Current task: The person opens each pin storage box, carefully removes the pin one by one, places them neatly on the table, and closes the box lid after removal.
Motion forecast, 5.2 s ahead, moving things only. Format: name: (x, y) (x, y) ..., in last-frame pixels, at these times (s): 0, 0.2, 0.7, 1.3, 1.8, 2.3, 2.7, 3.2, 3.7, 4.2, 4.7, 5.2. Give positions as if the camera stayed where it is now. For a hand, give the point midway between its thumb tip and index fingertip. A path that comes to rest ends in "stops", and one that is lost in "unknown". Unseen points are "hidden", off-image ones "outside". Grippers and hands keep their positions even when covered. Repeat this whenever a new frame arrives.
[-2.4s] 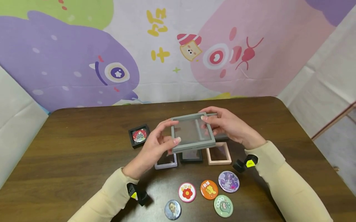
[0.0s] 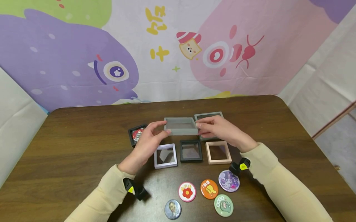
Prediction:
small black pin storage box: (137, 135) (137, 135) (137, 135) (137, 135) (141, 134) (142, 129) (165, 130) (181, 136) (181, 139) (180, 140) (194, 148) (191, 143)
red Christmas tree pin: (137, 134) (137, 134) (137, 134) (137, 134) (140, 134) (142, 129) (165, 129) (180, 134) (181, 137) (180, 139) (273, 218) (273, 218)
left hand: (168, 126) (168, 127) (168, 127) (168, 127) (143, 130) (142, 130) (161, 126) (176, 133) (179, 138) (180, 139) (190, 150) (185, 143)
right hand: (194, 123) (193, 123) (192, 122) (190, 124) (190, 124) (191, 125) (187, 126) (182, 140) (183, 141) (183, 142) (193, 128) (197, 127)

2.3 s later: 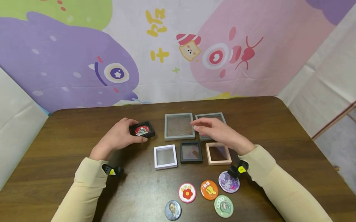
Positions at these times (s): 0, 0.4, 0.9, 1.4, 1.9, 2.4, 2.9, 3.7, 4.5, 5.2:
small black pin storage box: (142, 130) (165, 131) (181, 137) (181, 139) (180, 141) (194, 149) (191, 144) (191, 140) (190, 138) (187, 136)
red Christmas tree pin: (142, 130) (165, 129) (179, 135) (180, 137) (180, 139) (273, 218) stops
left hand: (142, 131) (161, 127) (176, 134) (179, 139) (180, 140) (190, 151) (185, 144) (184, 140) (182, 139) (180, 136)
right hand: (191, 125) (187, 127) (182, 141) (183, 142) (183, 143) (193, 129) (197, 128) (185, 141) (186, 143) (184, 138)

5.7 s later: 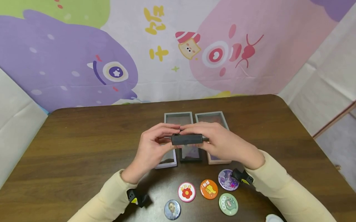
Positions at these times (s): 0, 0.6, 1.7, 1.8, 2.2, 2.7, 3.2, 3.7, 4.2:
small black pin storage box: (187, 138) (187, 141) (149, 129) stops
red Christmas tree pin: (274, 219) (274, 219) (274, 219) (274, 219) (274, 219) (274, 219) (274, 219) (265, 214) (205, 184)
left hand: (179, 137) (179, 144) (146, 139) (146, 139) (146, 134) (145, 128) stops
right hand: (184, 139) (188, 138) (190, 136) (189, 136) (190, 137) (239, 196) (258, 213) (256, 205) (208, 185)

